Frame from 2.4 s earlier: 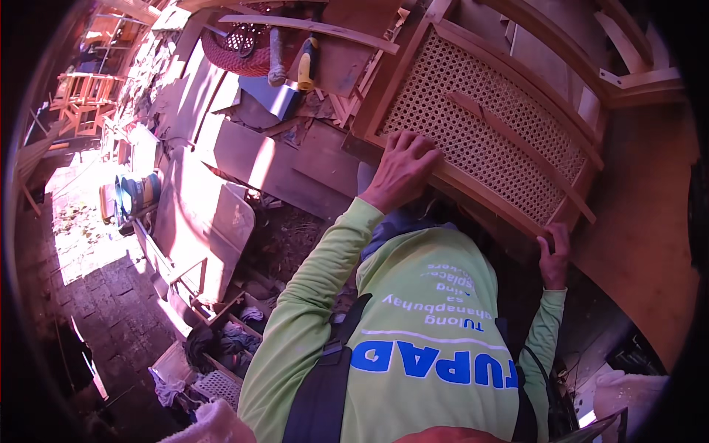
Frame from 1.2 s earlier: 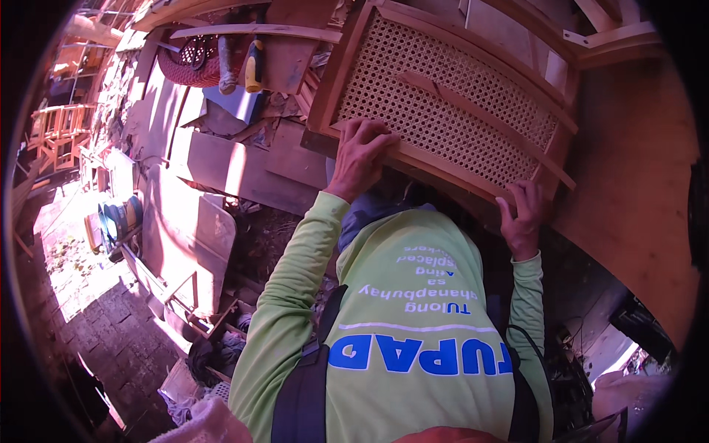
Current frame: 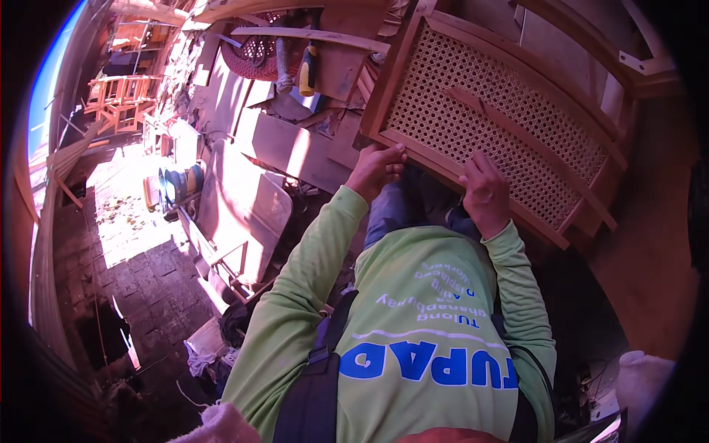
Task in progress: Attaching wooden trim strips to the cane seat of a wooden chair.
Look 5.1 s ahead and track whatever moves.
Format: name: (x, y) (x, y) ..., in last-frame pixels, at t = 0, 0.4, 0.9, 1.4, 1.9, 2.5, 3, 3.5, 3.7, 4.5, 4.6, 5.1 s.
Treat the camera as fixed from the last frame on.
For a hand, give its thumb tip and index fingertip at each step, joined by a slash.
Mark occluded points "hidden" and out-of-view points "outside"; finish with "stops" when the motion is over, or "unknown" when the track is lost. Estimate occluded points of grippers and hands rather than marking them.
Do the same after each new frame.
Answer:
wooden trim strip: (465, 184) (464, 181) (470, 180) (458, 169) (456, 171) (454, 174) (454, 173) (465, 176) (473, 181) (481, 181) stops
left hand: (402, 141)/(401, 147) (401, 138)/(401, 144) (408, 137)/(408, 142) (409, 138)/(408, 146) (411, 139)/(409, 148) (411, 141)/(407, 149) (405, 140)/(408, 147) (410, 137)/(411, 146) (395, 136)/(397, 145) (401, 134)/(391, 141) (406, 136)/(388, 141) (428, 160)/(430, 145)
right hand: (466, 177)/(471, 174) (467, 177)/(472, 174) (425, 152)/(426, 142) (428, 148)/(429, 140) (431, 142)/(435, 136) (428, 141)/(434, 136) (422, 144)/(429, 135) (424, 142)/(428, 135) (489, 171)/(496, 165) (564, 234)/(563, 232) (567, 233)/(566, 232) (573, 232)/(572, 234)

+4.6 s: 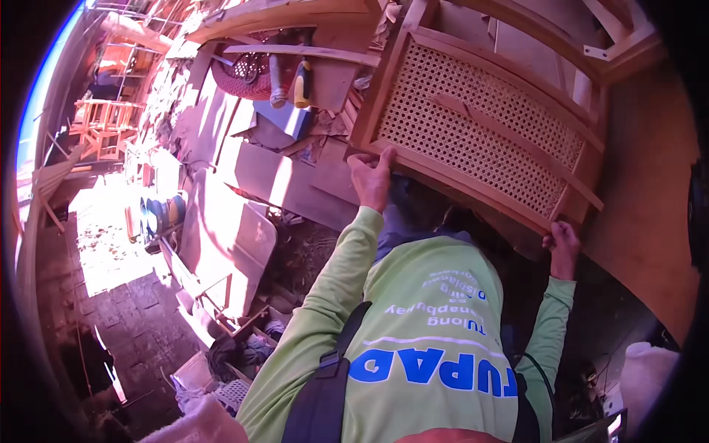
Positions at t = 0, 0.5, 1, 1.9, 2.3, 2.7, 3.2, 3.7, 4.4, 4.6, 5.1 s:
wooden trim strip: (465, 184) (465, 184) (468, 184) (453, 178) (450, 176) (442, 174) (433, 164) (453, 177) (487, 190) stops
yellow pencil: hidden hidden hidden hidden hidden hidden hidden (592, 202) (561, 233) (555, 227) (548, 222)
long pale wooden slat: (302, 50) (302, 50) (302, 50) (302, 50) (260, 44) (285, 45) (288, 37) stops
left hand: (390, 147)/(373, 155) (415, 167)/(416, 151) (416, 164)/(415, 151) (430, 171)/(429, 154) (431, 178)/(430, 154) (430, 180)/(427, 149) (414, 173)/(418, 148) (419, 172)/(419, 149) (404, 163)/(406, 142) (401, 163)/(401, 140) (397, 159)/(396, 136)
right hand: (555, 223)/(553, 223) (560, 222)/(559, 224) (565, 215)/(572, 211) (276, 29)/(271, 26) (281, 63)/(283, 54) (262, 69)/(261, 63) (266, 17)/(256, 17) (589, 199)/(587, 179) (555, 230)/(554, 226) (547, 226)/(549, 223) (543, 222)/(545, 219)

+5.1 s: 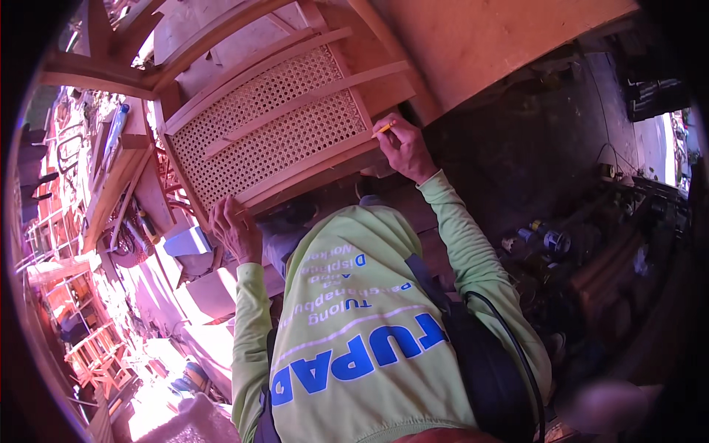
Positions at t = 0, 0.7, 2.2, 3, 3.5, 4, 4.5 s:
wooden trim strip: (253, 69) (253, 69) (259, 79) (260, 76) (259, 76) (256, 78) (252, 86)
yellow pencil: (384, 130) (385, 128) (385, 29) (389, 27) (390, 27) (386, 28) (368, 36)
right hand: (380, 134)/(378, 131) (379, 134)/(379, 131) (368, 36)/(371, 26) (371, 33)/(376, 25) (370, 34)/(377, 26) (366, 36)/(373, 27) (348, 43)/(357, 32)

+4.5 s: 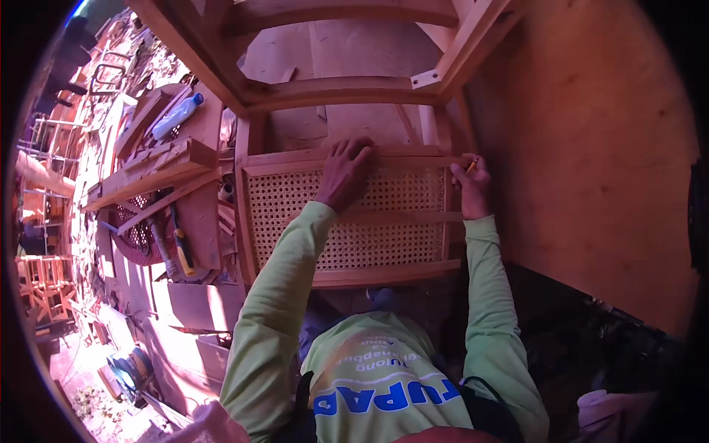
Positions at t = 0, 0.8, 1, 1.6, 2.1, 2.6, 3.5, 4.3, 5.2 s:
wooden trim strip: (354, 162) (377, 162) (378, 163) (376, 164) (374, 163) (368, 160) (368, 199) (358, 218) (379, 217)
wooden trim strip with pointed end: (382, 218) (382, 218) (382, 218) (382, 218) (382, 218) (382, 218) (395, 214) (348, 222) (333, 210)
yellow pencil: (471, 167) (490, 168) (482, 167) (466, 164) (464, 163) (483, 161) (407, 226) (428, 253) hidden
left hand: (372, 166)/(374, 154) (367, 171)/(367, 162) (368, 174)/(367, 162) (367, 176)/(367, 164) (368, 175)/(367, 163) (369, 169)/(369, 157) (371, 203)/(374, 192) (354, 224)/(362, 202) (329, 238)/(322, 226)
right hand: (453, 165)/(463, 157) (488, 161)/(474, 162) (474, 162)/(465, 163) (458, 163)/(457, 161) (457, 163)/(455, 161) (473, 160)/(465, 161) (409, 226)/(407, 207) (428, 253)/(426, 241) (383, 217)/(381, 210)

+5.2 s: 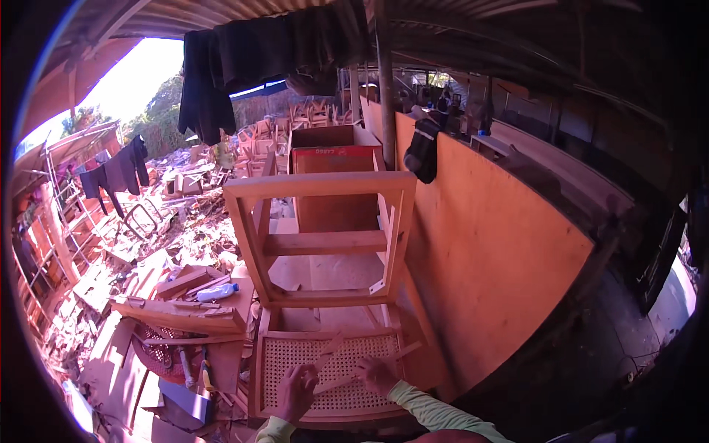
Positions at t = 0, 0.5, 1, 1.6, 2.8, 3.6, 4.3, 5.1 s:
wooden trim strip: (354, 377) (333, 384) (337, 388) (335, 389) (345, 383) (346, 383) (340, 385) (336, 386)
wooden trim strip with pointed end: (319, 360) (333, 360) (351, 375) (357, 378) (359, 378) (361, 379) hidden hidden
left hand: (317, 379)/(312, 370) (324, 374)/(326, 368) (331, 387)/(338, 377) (348, 389)/(359, 376) (350, 385)/(358, 375) (350, 386)/(356, 376) (316, 395)/(315, 378) (283, 402)/(286, 396)
right hand: (359, 379)/(356, 374) (360, 376)/(358, 371) (414, 356)/(418, 350) (411, 353)/(412, 355) (370, 381)/(364, 372) (370, 382)/(365, 375) (374, 380)/(369, 375) (379, 378)/(371, 373)

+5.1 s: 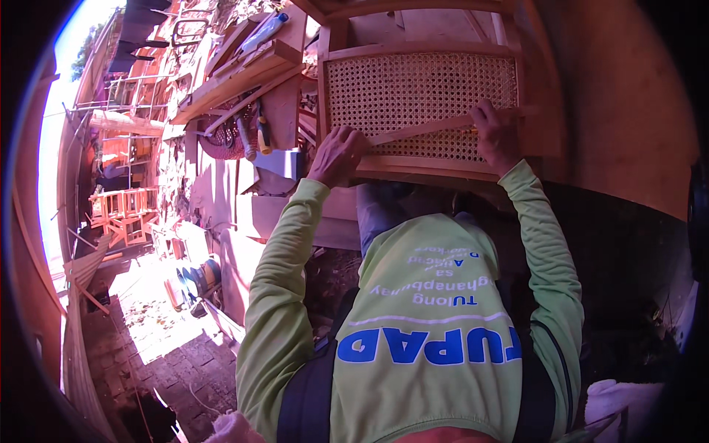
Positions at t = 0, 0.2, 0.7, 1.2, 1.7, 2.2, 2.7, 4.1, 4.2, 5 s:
wooden trim strip: (427, 127) (426, 126) (432, 126) (431, 122) (427, 122) (423, 122) (419, 127) (433, 126) (434, 125) (441, 121)
left hand: (359, 150)/(362, 142) (357, 149)/(359, 139) (358, 150)/(356, 131) (501, 111)/(498, 97) (497, 109)/(495, 104) (491, 104)/(484, 90) (345, 153)/(346, 136) (452, 129)/(460, 118) stops
right hand: (485, 126)/(475, 116) (486, 125)/(476, 114) (485, 128)/(476, 114) (462, 121)/(468, 107) (453, 124)/(458, 116) (444, 126)/(447, 114) (480, 124)/(473, 115) (514, 124)/(507, 118) (525, 125)/(517, 119) (531, 109)/(523, 103)

